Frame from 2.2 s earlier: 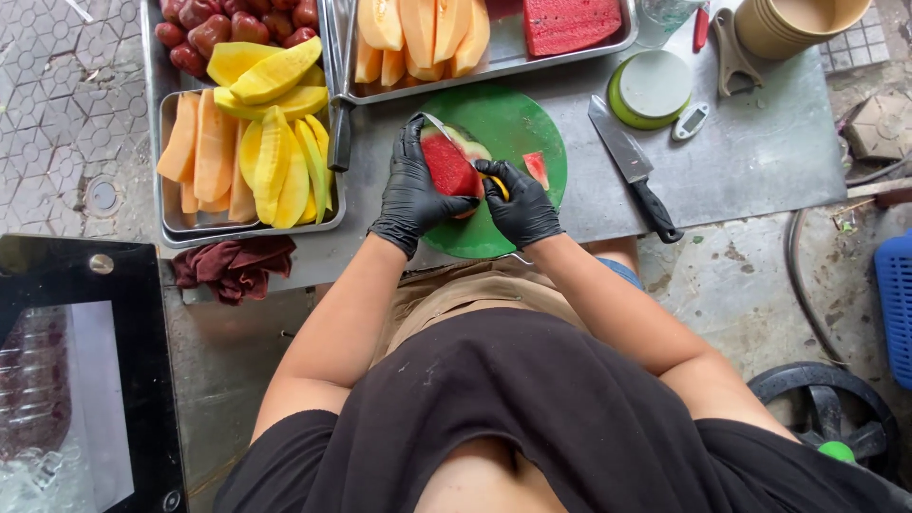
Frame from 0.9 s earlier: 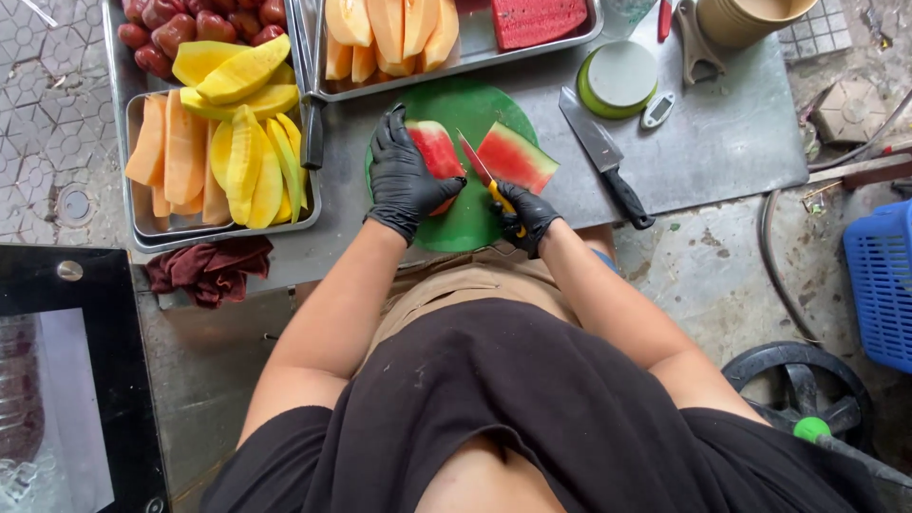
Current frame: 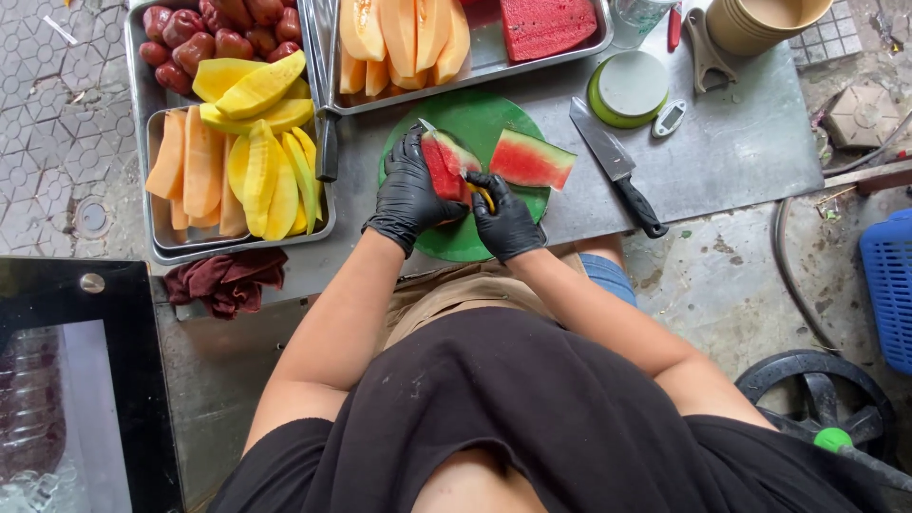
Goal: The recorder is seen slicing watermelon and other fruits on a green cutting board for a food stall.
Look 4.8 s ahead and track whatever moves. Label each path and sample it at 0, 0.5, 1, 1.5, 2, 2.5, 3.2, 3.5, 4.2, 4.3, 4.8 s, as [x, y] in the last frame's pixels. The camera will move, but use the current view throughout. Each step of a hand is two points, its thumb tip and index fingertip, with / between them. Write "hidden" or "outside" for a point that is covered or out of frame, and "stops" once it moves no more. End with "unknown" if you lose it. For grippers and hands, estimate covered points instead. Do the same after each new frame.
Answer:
small yellow-handled knife: [465, 174] [483, 193] [494, 191] [457, 168] [483, 192] [500, 189] [467, 174] [486, 204] [462, 200] [465, 202] [473, 208]
left hand: [466, 207]/[422, 128] [473, 201]/[418, 129] [445, 212]/[432, 130] [456, 213]/[410, 136] [451, 210]/[408, 131] [434, 220]/[422, 121] [441, 219]/[401, 130] [442, 217]/[401, 128] [449, 208]/[391, 128] stops
right hand: [474, 196]/[469, 177] [487, 199]/[483, 196] [500, 193]/[496, 201] [471, 201]/[465, 181] [486, 197]/[483, 196] [499, 198]/[495, 191] [474, 183]/[470, 178] [488, 202]/[482, 204] [465, 231]/[463, 208] [464, 223]/[465, 204] [473, 220]/[475, 209]

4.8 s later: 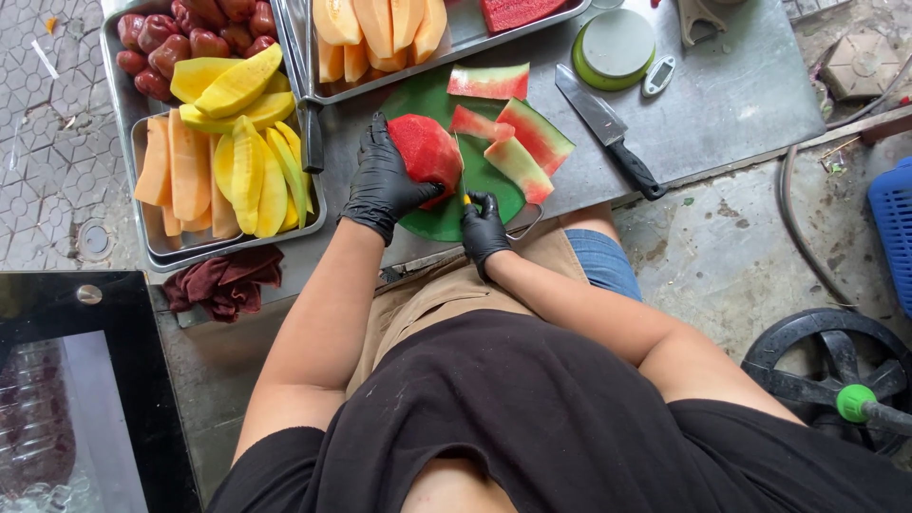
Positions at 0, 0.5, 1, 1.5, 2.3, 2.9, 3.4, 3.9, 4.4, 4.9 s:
small yellow-handled knife: [463, 188] [503, 179] [565, 129] stops
bunch of watermelon rind pieces: [526, 144] [526, 144] [507, 144] [531, 156] [527, 122] [545, 110] [703, 81] [747, 70] hidden hidden
long strip of watermelon rind: [489, 81] [489, 81] [496, 84] [491, 75] [519, 85] [517, 87] [712, 47] hidden hidden hidden
left hand: [439, 191]/[374, 112] [442, 196]/[374, 100] [455, 156]/[486, 64] [470, 126]/[464, 118] [507, 164]/[494, 95] [524, 161]/[528, 128] [502, 181]/[502, 147] [451, 205]/[438, 210] [516, 169]/[514, 174] [524, 169]/[504, 115]
right hand: [465, 202]/[466, 190] [525, 177]/[515, 185] [509, 164]/[537, 98] [527, 176]/[528, 160] [518, 138]/[530, 122] [533, 123]/[526, 121] [699, 110]/[690, 94] [758, 61]/[780, 49] [646, 92]/[629, 83] [771, 72]/[758, 84]

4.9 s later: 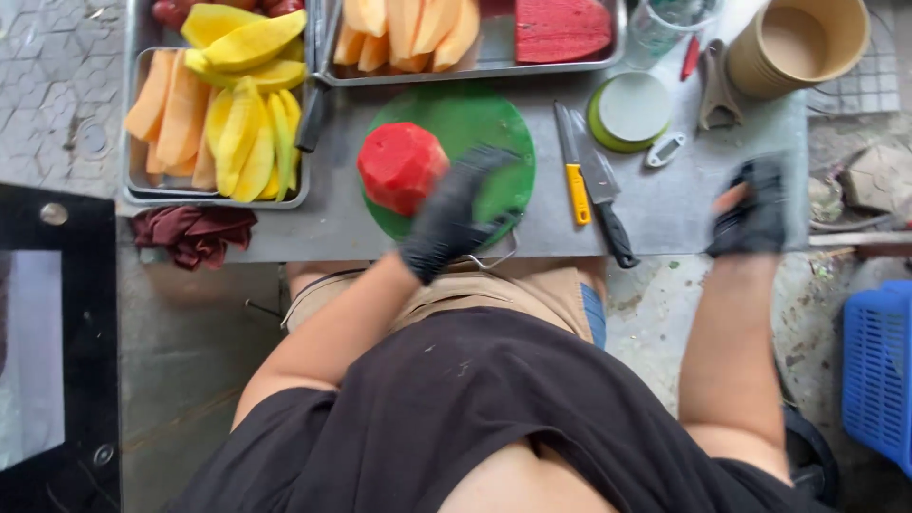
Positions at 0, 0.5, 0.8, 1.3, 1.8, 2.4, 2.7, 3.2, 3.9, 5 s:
peeled watermelon chunk: [402, 167] [402, 167] [331, 147] [375, 142] [419, 130] [343, 164] [377, 153] [402, 142] [374, 145] [394, 120]
small yellow-handled knife: [573, 168] [573, 168] [573, 168] [573, 168] [573, 168] [573, 168] [573, 168] [573, 168] [531, 138] [448, 159]
left hand: [513, 214]/[506, 160] [293, 165]/[296, 147] [322, 110]/[356, 103] [379, 111]/[390, 89] [355, 164]/[413, 155] [328, 117]/[399, 124] [410, 102]/[426, 130] [459, 95]/[425, 91] [427, 148]/[404, 86] [416, 164]/[390, 82]
right hand: [769, 170]/[754, 178] [685, 101]/[681, 101] [452, 159]/[448, 145] [479, 122]/[434, 117] [496, 109]/[460, 93] [438, 151]/[432, 125] [469, 137]/[418, 149] [453, 148]/[419, 178] [539, 168]/[551, 144] [472, 208]/[459, 162]

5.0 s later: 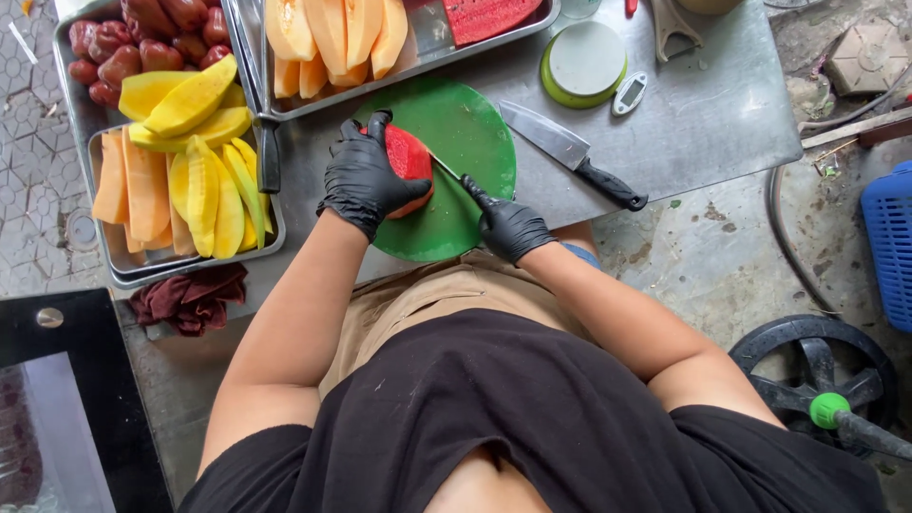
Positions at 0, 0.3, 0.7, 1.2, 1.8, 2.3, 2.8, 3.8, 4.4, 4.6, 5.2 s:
peeled watermelon chunk: [405, 168] [399, 174] [401, 198] [414, 183] [413, 179] [411, 182] [420, 178] [417, 184] [410, 177] stops
small yellow-handled knife: [456, 177] [497, 167] [491, 168] [451, 198] [447, 171] [482, 171] [442, 187] [463, 192] [548, 119] stops
thin watermelon trimmings: hidden hidden hidden hidden hidden [469, 149] [469, 149] [469, 149] [455, 123] [444, 140] [449, 138]
left hand: [425, 189]/[381, 114] [425, 154]/[351, 112] [384, 235]/[420, 142] [440, 206]/[367, 129] [433, 212]/[370, 140] [428, 211]/[365, 133] [431, 214]/[374, 118] [432, 214]/[374, 120] [440, 114]/[417, 101] [425, 120]/[416, 107] [417, 137]/[402, 123]
right hand: [488, 217]/[466, 174] [502, 192]/[496, 155] [504, 195]/[494, 156] [480, 242]/[459, 193] [478, 213]/[452, 167] [498, 207]/[495, 178] [456, 249]/[453, 196] [475, 250]/[474, 200] [505, 165]/[496, 113] [451, 150]/[432, 104] [425, 141]/[437, 129]

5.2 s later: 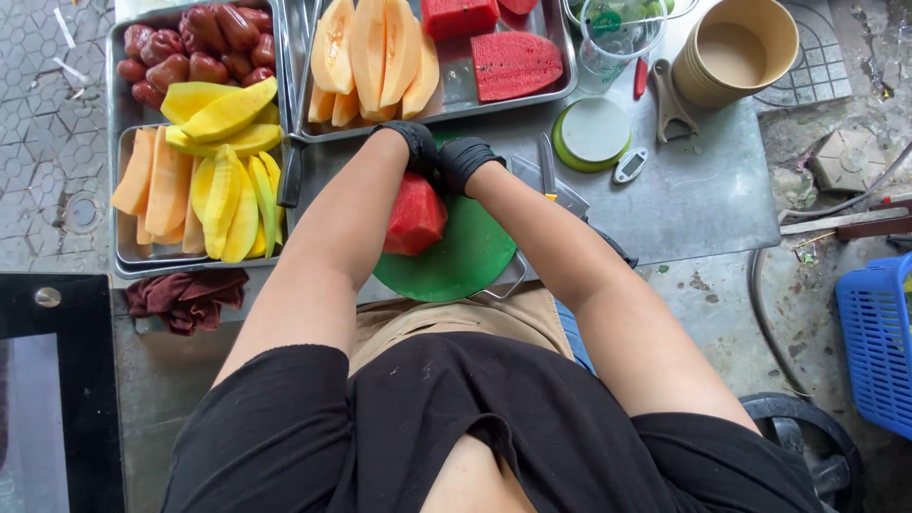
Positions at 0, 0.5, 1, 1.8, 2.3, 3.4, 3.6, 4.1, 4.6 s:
peeled watermelon chunk: [413, 215] [413, 215] [413, 215] [434, 191] [399, 207] [413, 203] [413, 202] [403, 201] [405, 207]
large black-handled knife: [579, 211] [579, 211] [579, 211] [579, 211] [638, 165] [455, 201] [467, 216] [447, 190] [439, 204]
watermelon end slice: hidden hidden hidden hidden hidden hidden hidden [437, 130] [494, 139]
thin watermelon trimmings: [458, 180] [461, 179] [852, 187] hidden hidden hidden hidden hidden hidden
left hand: [429, 174]/[417, 160] [403, 143]/[399, 133] [364, 190]/[357, 154] [435, 210]/[431, 155] [408, 218]/[359, 160] [406, 203]/[387, 189] stops
right hand: [435, 179]/[448, 169] [465, 188]/[475, 179] [869, 166]/[865, 171] [624, 182]/[630, 159] [673, 197]/[665, 172] [478, 223]/[489, 216] [480, 228]/[489, 222] [472, 222]/[482, 213] [464, 226]/[475, 216]

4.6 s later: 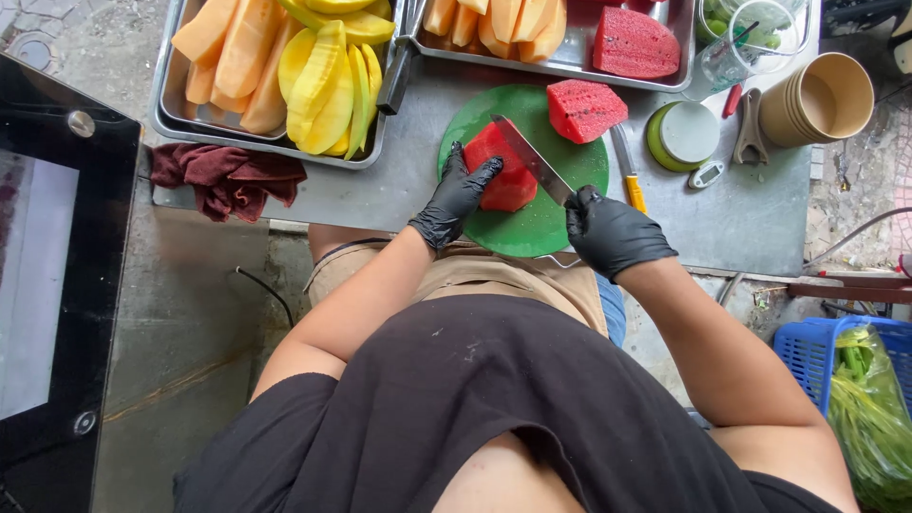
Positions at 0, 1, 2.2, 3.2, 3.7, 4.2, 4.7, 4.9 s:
peeled watermelon chunk: [500, 168] [493, 165] [500, 167] [504, 161] [513, 179] [517, 171] outside outside
large black-handled knife: [550, 178] [537, 173] [690, 254] [662, 204] stops
thick watermelon slice: hidden hidden [538, 161] [556, 206] [653, 74] [655, 32] [722, 22] [722, 22]
left hand: [498, 160]/[466, 140] [482, 162]/[471, 148] [495, 211]/[476, 126] [502, 161]/[515, 175] [516, 231]/[486, 133] [512, 228]/[494, 127] [698, 4]/outside [701, 9]/outside
right hand: [571, 209]/[577, 202] [562, 209]/[572, 202] [691, 276]/[706, 267] [541, 211]/[544, 175] [662, 57]/[665, 66] [653, 51]/[678, 46] [679, 228]/[710, 200] [712, 294]/[747, 272]

